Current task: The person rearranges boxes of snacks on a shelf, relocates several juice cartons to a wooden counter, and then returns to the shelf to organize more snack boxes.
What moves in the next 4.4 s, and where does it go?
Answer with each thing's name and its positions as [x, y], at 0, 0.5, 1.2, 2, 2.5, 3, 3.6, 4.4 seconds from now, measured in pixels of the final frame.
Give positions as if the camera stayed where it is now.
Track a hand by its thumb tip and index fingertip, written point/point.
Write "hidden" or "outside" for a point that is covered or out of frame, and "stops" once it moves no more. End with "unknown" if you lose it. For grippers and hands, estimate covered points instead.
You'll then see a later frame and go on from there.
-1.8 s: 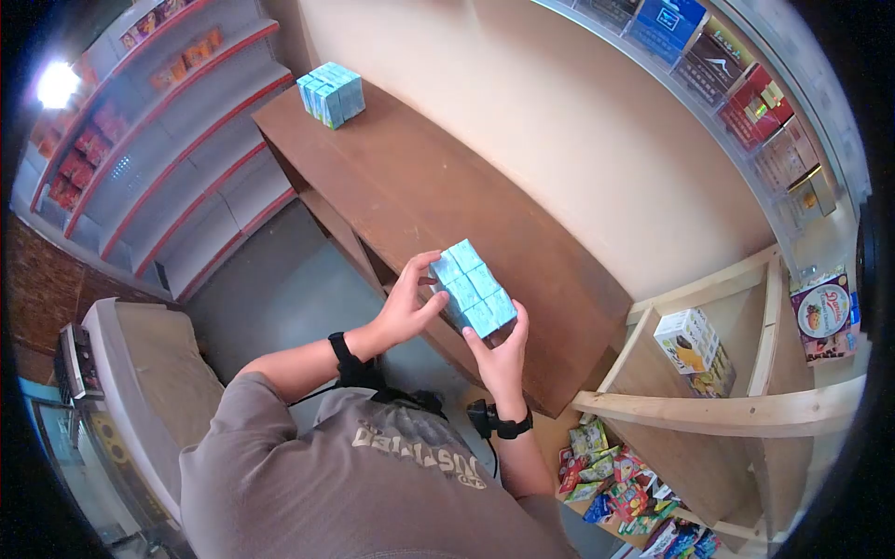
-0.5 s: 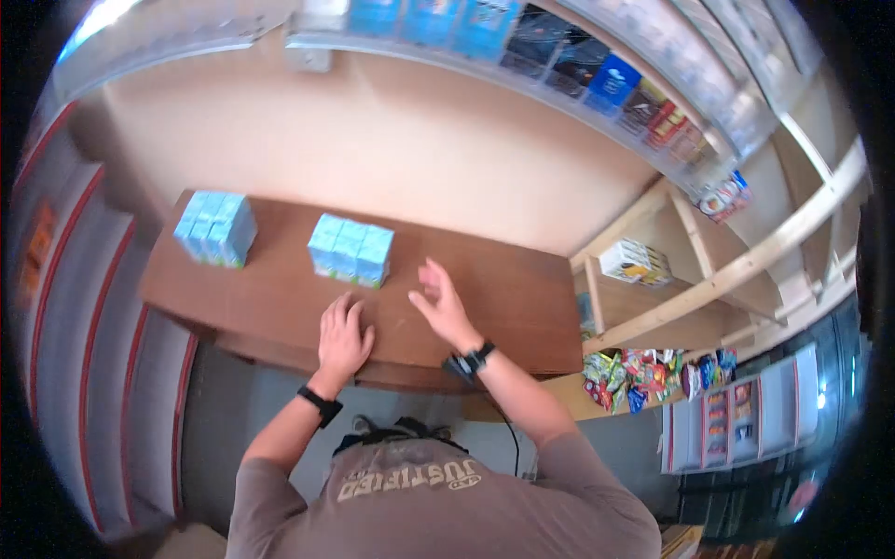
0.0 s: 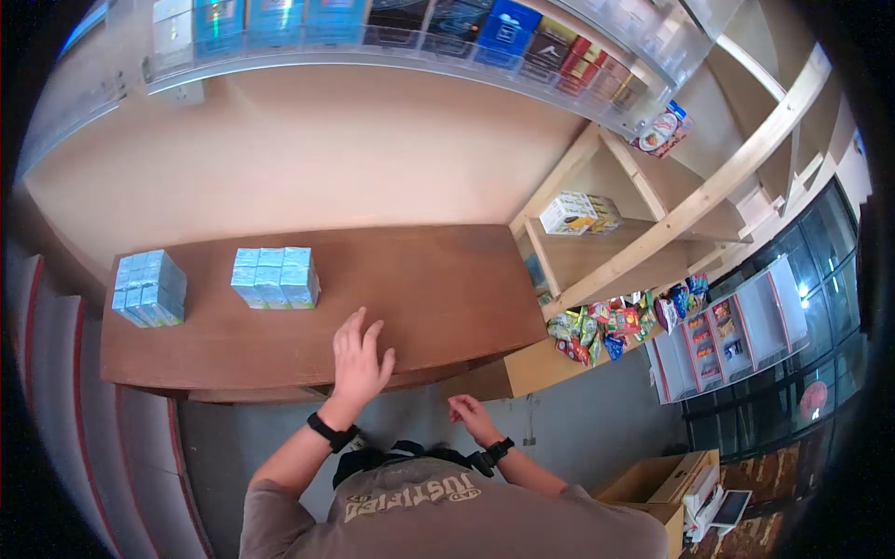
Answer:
left hand: [388, 351]/[378, 324] [414, 335]/[401, 320] stops
right hand: [454, 401]/[450, 402] [495, 462]/[492, 464] [504, 474]/[500, 470] [521, 461]/[517, 464] [518, 464]/[511, 467] [514, 466]/[508, 465] [515, 466]/[514, 467] [516, 473]/[510, 472]

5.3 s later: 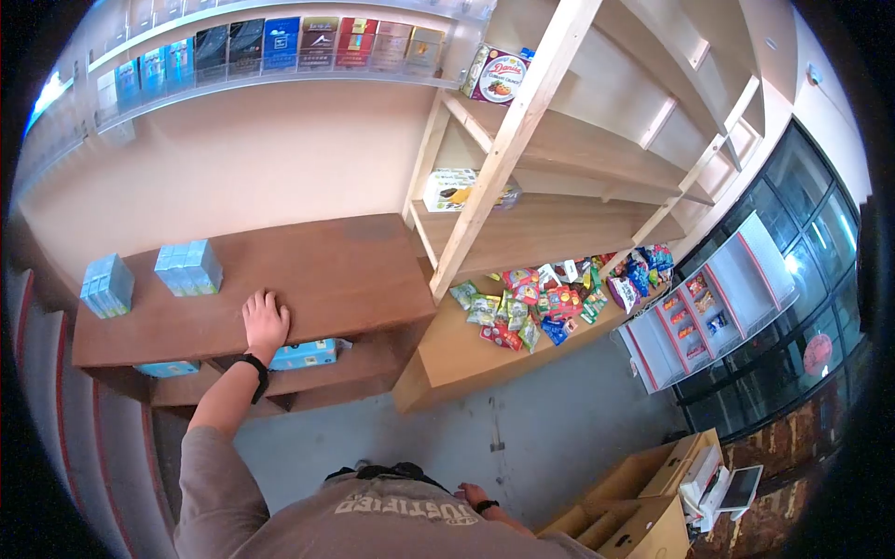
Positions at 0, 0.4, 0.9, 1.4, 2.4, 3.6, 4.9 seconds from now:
right hand: [460, 482]/[453, 486] [457, 493]/[453, 497] [463, 490]/[455, 495] [470, 493]/[463, 500] [477, 488]/[471, 497] [484, 486]/[484, 495] [458, 474]/[462, 480]

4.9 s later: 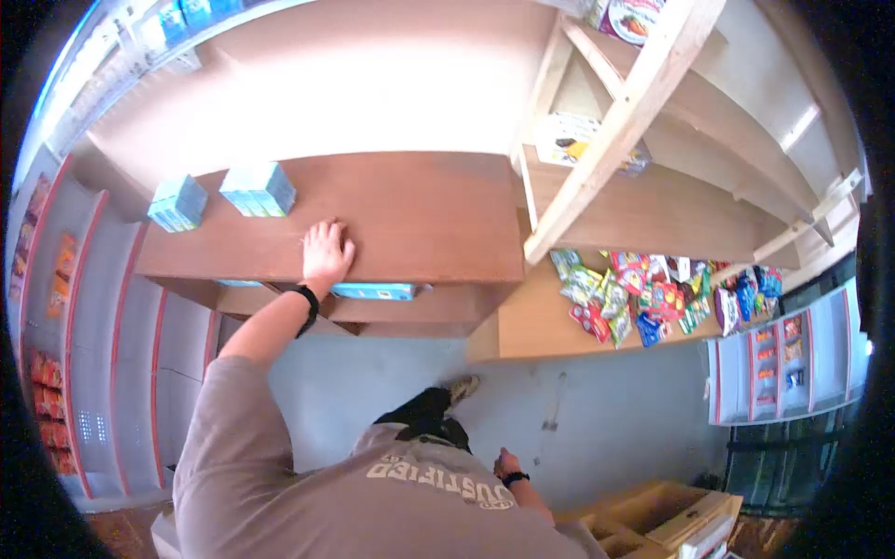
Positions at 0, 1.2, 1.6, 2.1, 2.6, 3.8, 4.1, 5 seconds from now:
right hand: [495, 449]/[496, 457] [475, 466]/[486, 454] [479, 461]/[494, 446] [494, 456]/[502, 449] [483, 466]/[495, 447] [488, 472]/[493, 456] [488, 471]/[494, 456] [491, 458]/[496, 447]

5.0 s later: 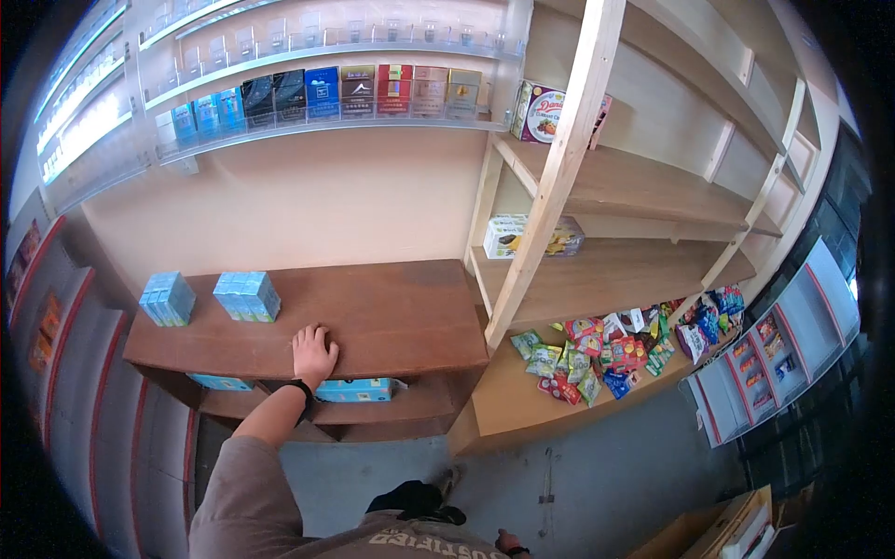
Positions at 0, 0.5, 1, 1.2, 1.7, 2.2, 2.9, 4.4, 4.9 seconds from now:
red SpongeBob snack box: [622, 355] [622, 355] [622, 355] [622, 355] [622, 355] [622, 355] [622, 355] [662, 345] [685, 159]
left hand: [332, 344]/[324, 331] [332, 343]/[324, 332] [334, 343]/[327, 329] [332, 342]/[326, 327] [334, 340]/[330, 324] [333, 339]/[329, 325] [454, 379]/[456, 375] [476, 417]/[473, 411] [421, 464]/[416, 461]
right hand: [493, 532]/[495, 523] [496, 540]/[498, 531] [495, 539]/[497, 529] [499, 536]/[496, 538] [511, 514]/[508, 529] [532, 473]/[532, 468] [598, 358]/[590, 367] [680, 347]/[673, 341] [710, 158]/[709, 152]

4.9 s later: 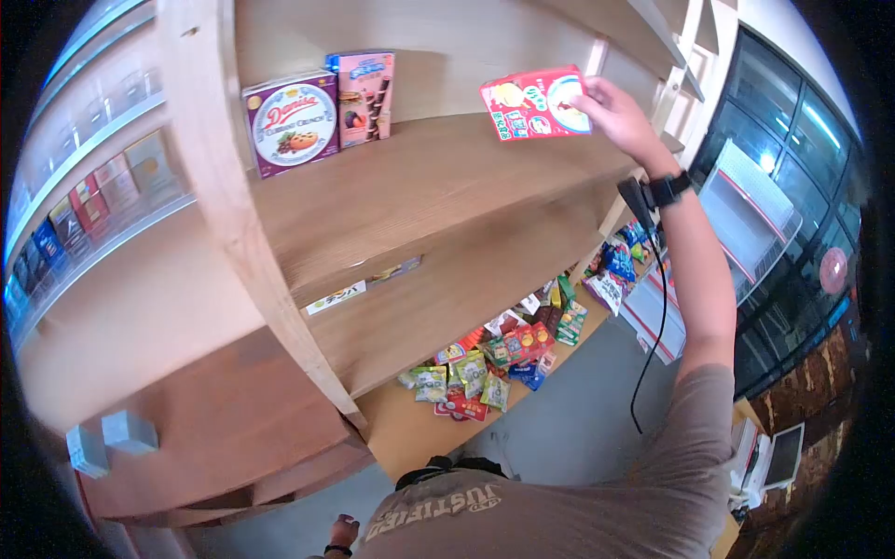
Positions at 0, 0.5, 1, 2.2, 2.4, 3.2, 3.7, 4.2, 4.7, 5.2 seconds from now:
red SpongeBob snack box: [537, 105] [437, 85] [421, 90] hidden hidden hidden hidden [467, 89] stops
red SpongeBob snack box: [453, 351] [453, 351] [453, 351] [453, 351] [453, 351] [453, 351] [468, 341] [479, 380] [567, 152] [491, 122]
red and green SpongeBob snack box: [530, 341] [530, 341] [530, 341] [530, 341] [530, 341] [534, 330] [553, 325] [612, 263] [571, 108] [543, 118]
left hand: [357, 522]/[352, 518] [372, 527]/[377, 526] [397, 520]/[392, 518] [393, 492]/[389, 498] [409, 475]/[405, 482] [450, 377]/[434, 376] [456, 348]/[446, 354] [449, 388]/[430, 387] [568, 132]/[541, 92] [471, 98]/[468, 69]
right hand: [576, 99]/[572, 89] [447, 65]/[441, 48] [438, 68]/[427, 47] [532, 394]/[533, 395] [530, 374]/[533, 378] [526, 346]/[525, 357] [562, 335]/[554, 330] [615, 258]/[589, 252] [603, 98]/[584, 85] [557, 137]/[536, 109]

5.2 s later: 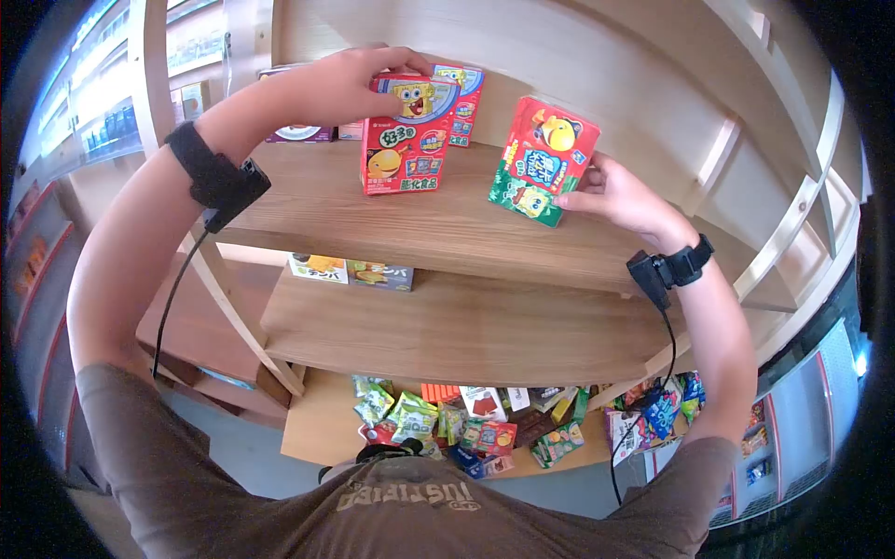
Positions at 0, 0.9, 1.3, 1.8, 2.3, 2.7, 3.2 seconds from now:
red and green SpongeBob snack box: [543, 161] [557, 163] [555, 160] [568, 159] [574, 145] [540, 184] [505, 189]
left hand: [397, 103]/[419, 69] [387, 96]/[410, 70] [387, 106]/[411, 73] [384, 105]/[407, 74] [384, 108]/[409, 79] [385, 110]/[409, 82] [370, 108]/[396, 75]
right hand: [560, 194]/[565, 156] [566, 126]/[568, 85] [577, 150]/[570, 111] [580, 159]/[589, 128] [604, 179]/[605, 156] [553, 164]/[568, 174] [519, 203]/[526, 149]

